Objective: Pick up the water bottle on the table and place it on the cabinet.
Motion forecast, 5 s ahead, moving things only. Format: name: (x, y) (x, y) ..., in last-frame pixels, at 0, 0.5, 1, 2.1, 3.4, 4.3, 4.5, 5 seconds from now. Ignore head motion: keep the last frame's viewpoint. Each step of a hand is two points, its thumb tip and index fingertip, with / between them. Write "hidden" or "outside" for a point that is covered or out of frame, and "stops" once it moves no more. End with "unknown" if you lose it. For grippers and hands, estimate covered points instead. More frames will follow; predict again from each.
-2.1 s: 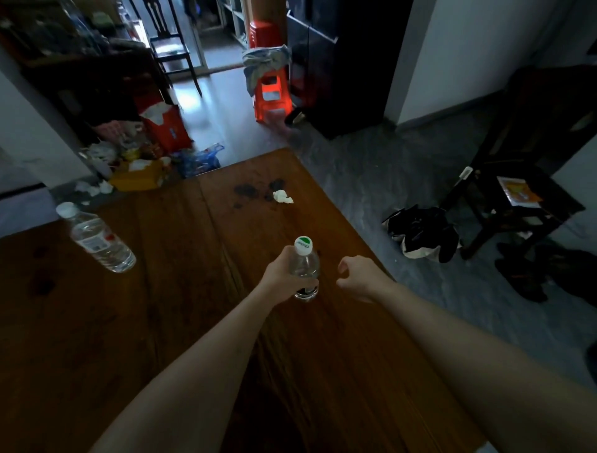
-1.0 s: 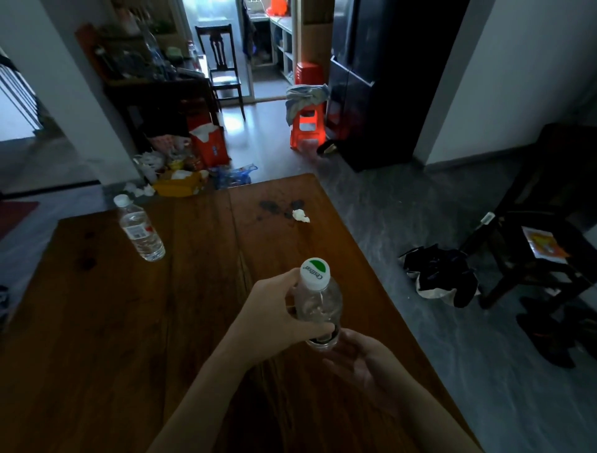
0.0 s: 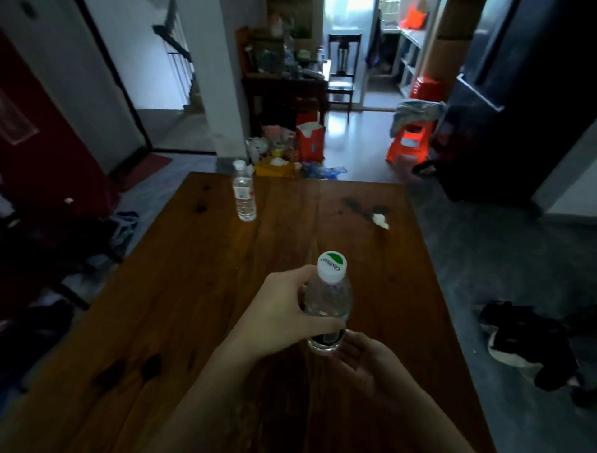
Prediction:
clear water bottle with green label and green-white cap: (328, 303) (57, 360) outside hidden hidden hidden hidden hidden
left hand: (346, 323)/(339, 278) (79, 370)/(65, 322) outside unknown
right hand: (343, 335)/(329, 334) (123, 370)/(118, 374) outside unknown

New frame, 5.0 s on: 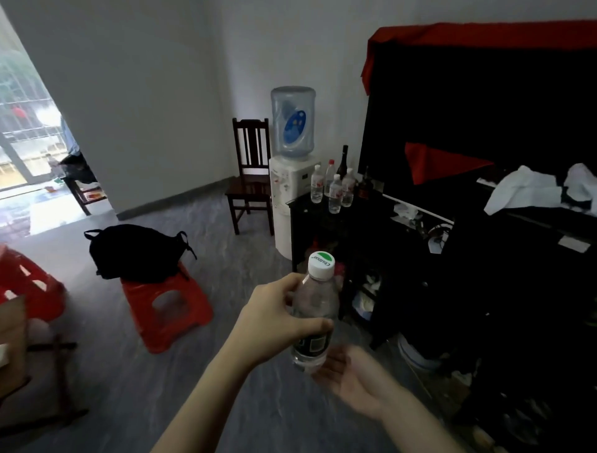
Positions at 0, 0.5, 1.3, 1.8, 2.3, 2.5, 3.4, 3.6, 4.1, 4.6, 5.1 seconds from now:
clear water bottle with green label and green-white cap: (315, 312) (315, 215) (309, 162) (350, 157) (363, 180) (364, 182) (372, 200) (374, 202) stops
left hand: (331, 324)/(319, 291) (328, 208)/(319, 194) (311, 156)/(311, 147) (352, 150)/(355, 143) (365, 172)/(365, 168) (366, 175)/(367, 169) (374, 190)/(376, 187) (376, 192)/(377, 190) (371, 198)/(376, 193) (365, 185)/(368, 179) (363, 151)/(368, 145)
right hand: (324, 354)/(315, 355) (319, 245)/(312, 249) (312, 181)/(308, 182) (349, 173)/(346, 174) (362, 195)/(362, 192) (363, 197)/(361, 194) (373, 210)/(372, 215) (375, 210)/(374, 214) (373, 210)/(372, 210) (382, 184)/(381, 186) (380, 145)/(387, 146)

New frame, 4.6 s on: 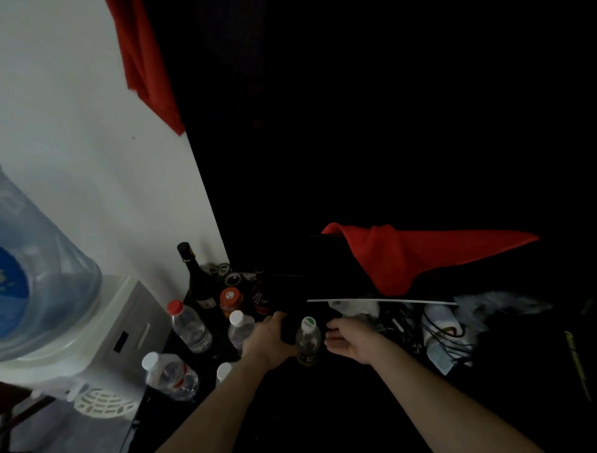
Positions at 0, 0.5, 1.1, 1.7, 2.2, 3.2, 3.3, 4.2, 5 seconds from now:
left hand: (298, 350)/(284, 315) (279, 328)/(272, 286) outside unknown
right hand: (328, 326)/(325, 328) (325, 302)/(330, 283) outside unknown

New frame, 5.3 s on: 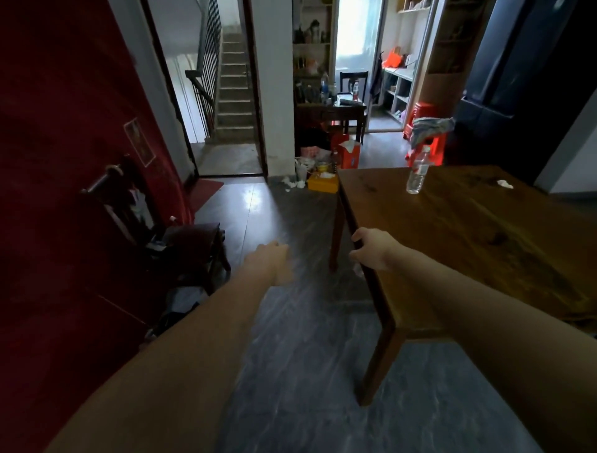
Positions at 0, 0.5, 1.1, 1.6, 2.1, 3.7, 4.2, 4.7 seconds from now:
clear water bottle with red label and white cap: (419, 171) (419, 171) (419, 171) (419, 171) (419, 171) hidden hidden (430, 151)
left hand: (296, 273)/(288, 256) (280, 205)/(276, 196) (318, 181)/(319, 175) (372, 169)/(375, 166) (395, 175)/(402, 174) unknown
right hand: (349, 253)/(353, 239) (319, 194)/(323, 187) (353, 180)/(360, 175) (403, 175)/(410, 175) (414, 182)/(423, 185) (420, 177)/(426, 183) unknown

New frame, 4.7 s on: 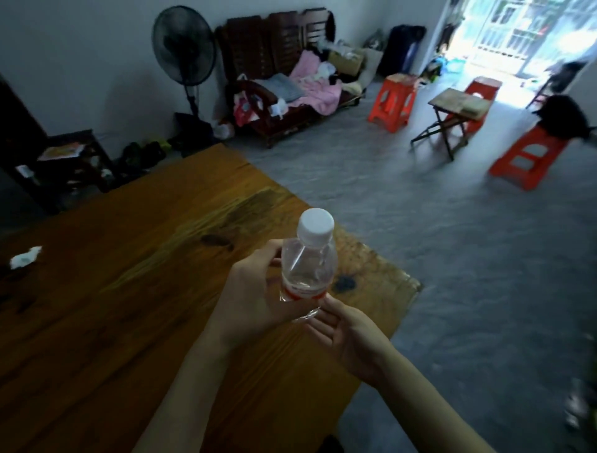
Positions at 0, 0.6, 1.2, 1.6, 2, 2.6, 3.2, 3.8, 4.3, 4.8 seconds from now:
clear water bottle with red label and white cap: (308, 266) (587, 304) outside outside outside outside outside outside outside outside
left hand: (324, 300)/(306, 243) (595, 344)/(569, 280) outside outside outside outside outside outside outside outside
right hand: (316, 300)/(301, 304) (547, 351)/(509, 338) outside outside outside outside outside outside outside outside

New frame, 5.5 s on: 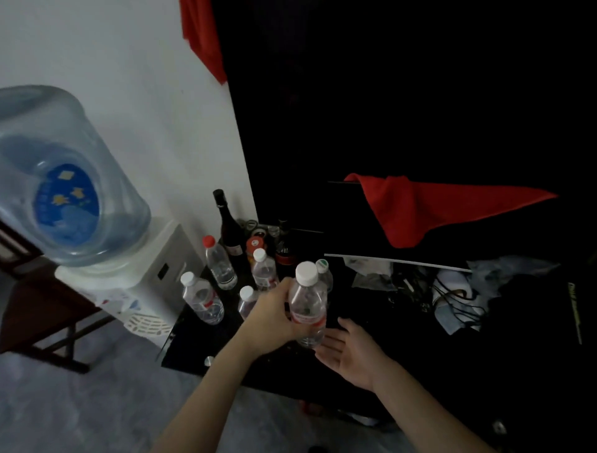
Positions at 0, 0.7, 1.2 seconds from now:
clear water bottle with red label and white cap: (308, 305) (310, 317) (313, 321)
left hand: (320, 327)/(308, 289) (320, 335)/(310, 309) (321, 338)/(314, 311)
right hand: (335, 321)/(318, 334) (321, 333)/(317, 335) (322, 333)/(319, 334)

